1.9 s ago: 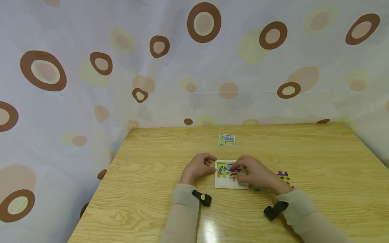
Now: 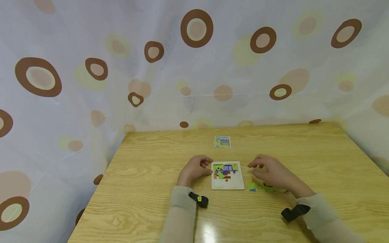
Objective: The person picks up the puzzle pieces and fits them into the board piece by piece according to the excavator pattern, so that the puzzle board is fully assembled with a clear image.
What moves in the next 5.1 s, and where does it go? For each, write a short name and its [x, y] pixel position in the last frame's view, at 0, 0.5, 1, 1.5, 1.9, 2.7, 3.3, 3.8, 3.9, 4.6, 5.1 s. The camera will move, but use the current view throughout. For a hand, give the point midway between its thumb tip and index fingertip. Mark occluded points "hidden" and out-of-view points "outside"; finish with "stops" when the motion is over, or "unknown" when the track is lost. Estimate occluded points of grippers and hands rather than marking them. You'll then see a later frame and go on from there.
purple and black puzzle piece: [276, 174] [276, 174] [276, 174] [277, 174] [277, 174] [272, 171] [258, 170] [248, 171] [246, 170] [235, 173] [235, 174]
right hand: [252, 167] [268, 168] [277, 172] [279, 172] [278, 173] [273, 170] [260, 170] [251, 171] [248, 171] [239, 174] [237, 174]

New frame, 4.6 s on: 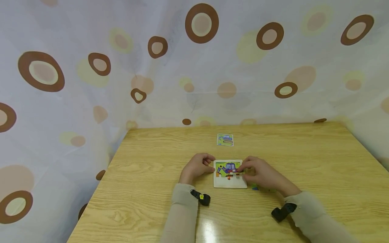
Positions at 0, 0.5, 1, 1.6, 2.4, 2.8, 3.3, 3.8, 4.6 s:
green and blue corner puzzle piece: [255, 188] [255, 188] [255, 188] [255, 188] [256, 187] [253, 184] [237, 179] [225, 180] [221, 180]
right hand: [242, 172] [239, 173] [239, 173] [252, 176] [256, 183] [254, 180] [238, 177] [228, 179] [224, 178]

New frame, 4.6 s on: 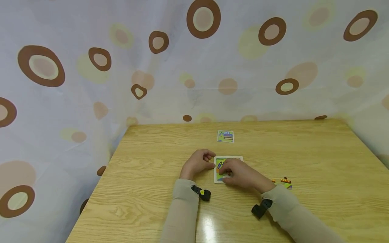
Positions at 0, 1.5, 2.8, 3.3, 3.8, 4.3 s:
green and orange edge puzzle piece: [273, 181] hidden [271, 182] [267, 178] [252, 173] [238, 173]
right hand: [224, 175] [249, 170] [270, 179] [267, 175] [254, 171] [240, 171]

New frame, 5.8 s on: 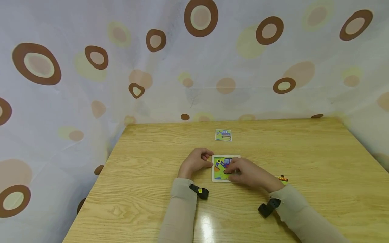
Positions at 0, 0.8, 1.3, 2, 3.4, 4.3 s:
right hand: [229, 174] [230, 173] [231, 169] [249, 168] [278, 175] [282, 179]

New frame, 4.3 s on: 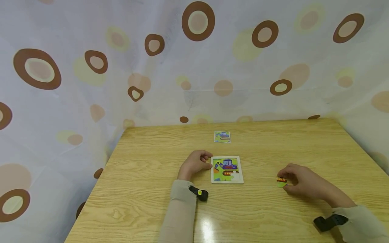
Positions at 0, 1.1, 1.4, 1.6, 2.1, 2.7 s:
green and orange corner puzzle piece: [282, 182] [256, 173] [247, 172] [243, 173] [236, 175] [235, 175]
right hand: [280, 180] [256, 171] [248, 171] [244, 172] [238, 175] [237, 175]

